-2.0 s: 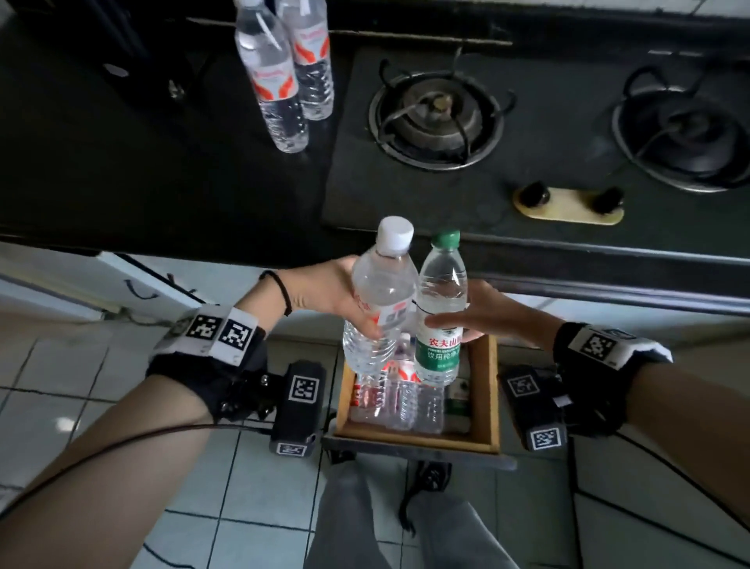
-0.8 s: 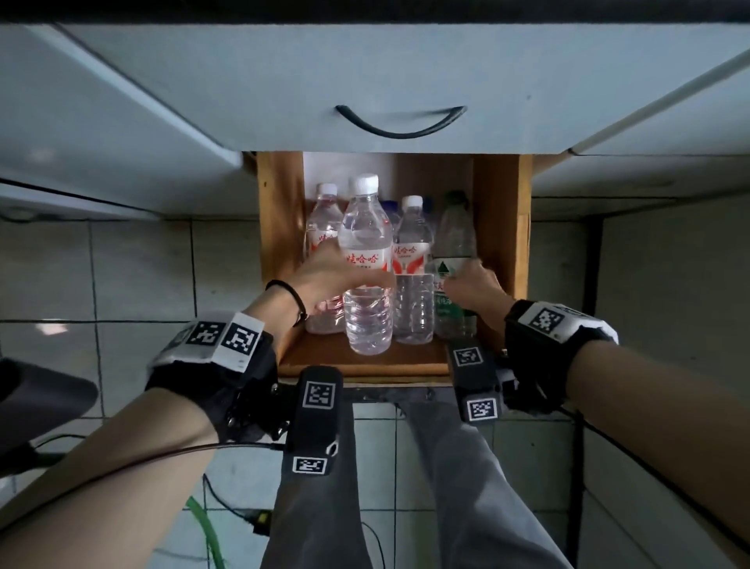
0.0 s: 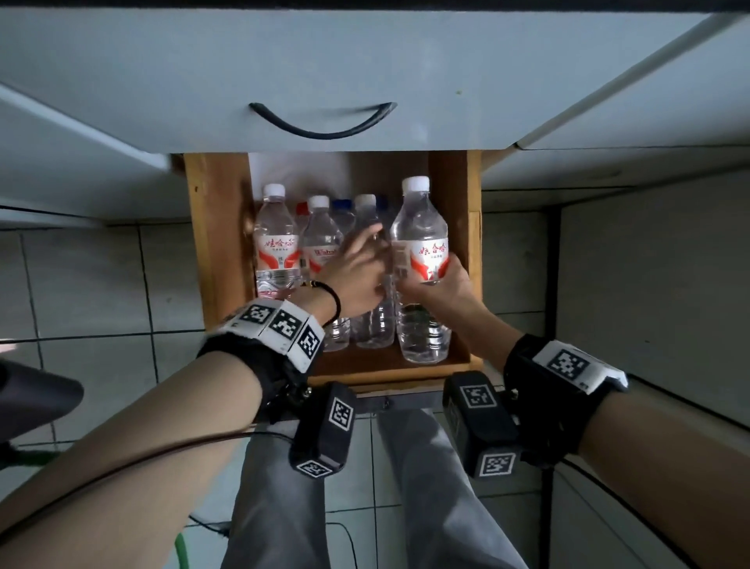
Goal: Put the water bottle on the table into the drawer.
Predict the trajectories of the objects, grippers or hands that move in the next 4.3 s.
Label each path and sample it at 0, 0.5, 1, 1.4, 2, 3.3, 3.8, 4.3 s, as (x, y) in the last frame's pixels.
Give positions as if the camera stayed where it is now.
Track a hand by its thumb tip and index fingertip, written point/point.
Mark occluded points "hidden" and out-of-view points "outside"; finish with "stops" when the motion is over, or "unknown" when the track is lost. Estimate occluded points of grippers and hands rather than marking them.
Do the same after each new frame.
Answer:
clear water bottle with red label and white cap: (421, 272) (420, 263) (416, 266) (416, 265) (419, 257) (422, 262) (427, 259) (431, 261)
left hand: (384, 286)/(393, 260) (386, 308)/(392, 266) (336, 305)/(359, 282) (361, 314)/(386, 281) (344, 324)/(380, 294) (336, 311)/(351, 278) (390, 282)/(394, 252) (445, 210)/(408, 180)
right hand: (394, 281)/(425, 260) (389, 268)/(427, 254) (388, 271)/(415, 263) (390, 271)/(409, 262) (408, 276)/(446, 223) (408, 268)/(435, 222) (406, 281)/(424, 241) (434, 286)/(422, 247)

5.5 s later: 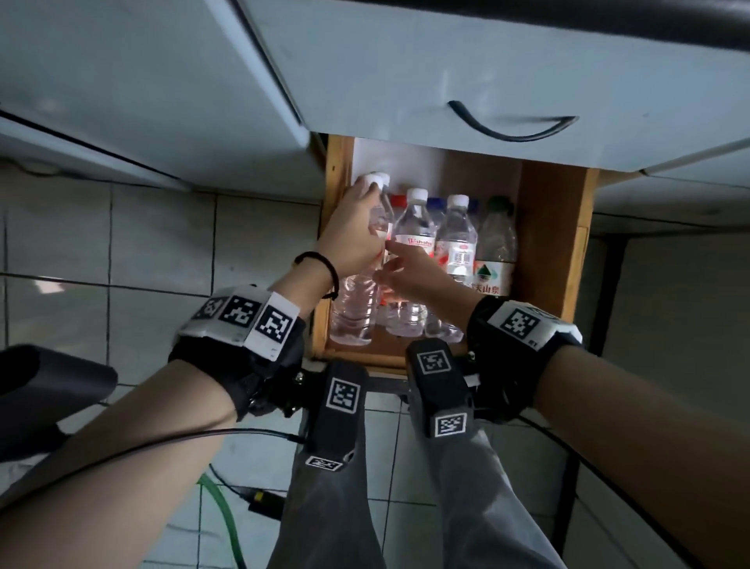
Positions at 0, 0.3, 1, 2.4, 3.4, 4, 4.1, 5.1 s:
clear water bottle with red label and white cap: (364, 260) (363, 260) (401, 268) stops
left hand: (373, 226)/(381, 180) (366, 248)/(387, 206) (389, 256)/(390, 212) unknown
right hand: (374, 274)/(371, 257) (375, 273)/(382, 249) (431, 287)/(418, 259) unknown

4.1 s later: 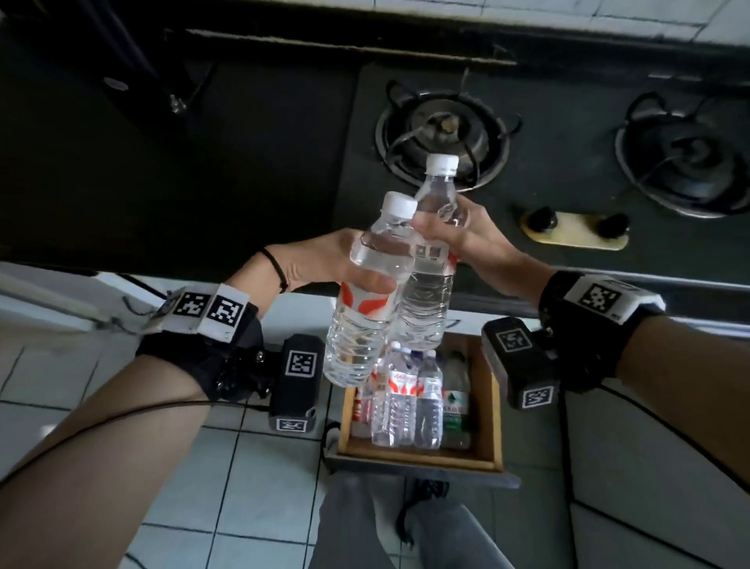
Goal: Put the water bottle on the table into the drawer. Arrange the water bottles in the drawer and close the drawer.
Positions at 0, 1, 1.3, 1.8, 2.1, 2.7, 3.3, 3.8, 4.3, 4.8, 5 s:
clear water bottle with red label and white cap: (370, 293) (426, 383) (424, 383) (415, 399) (416, 397) stops
clear water bottle with red label and white cap: (431, 255) (459, 390) (456, 396) (447, 402) stops
wooden drawer with pale front: (422, 405) (422, 405) (422, 405) (422, 405) (422, 405) (422, 405) (422, 395) (422, 395) (421, 386) (422, 359) (423, 348)
left hand: (400, 291)/(412, 269) (450, 385)/(434, 361) (452, 370)/(422, 351) (437, 379)/(408, 353) (425, 380)/(411, 353) (342, 414)/(333, 418) (331, 446)/(336, 447) (334, 439)/(331, 438) (331, 428)/(329, 426) (338, 375)/(339, 372) (340, 357)/(344, 352)
right hand: (409, 222)/(414, 215) (447, 377)/(457, 363) (447, 371)/(457, 367) (437, 370)/(444, 369) (444, 388)/(454, 373) (492, 426)/(497, 420) (507, 464)/(500, 468) (511, 464)/(506, 478) (507, 462)/(507, 470) (504, 396)/(507, 394) (495, 379)/(495, 378)

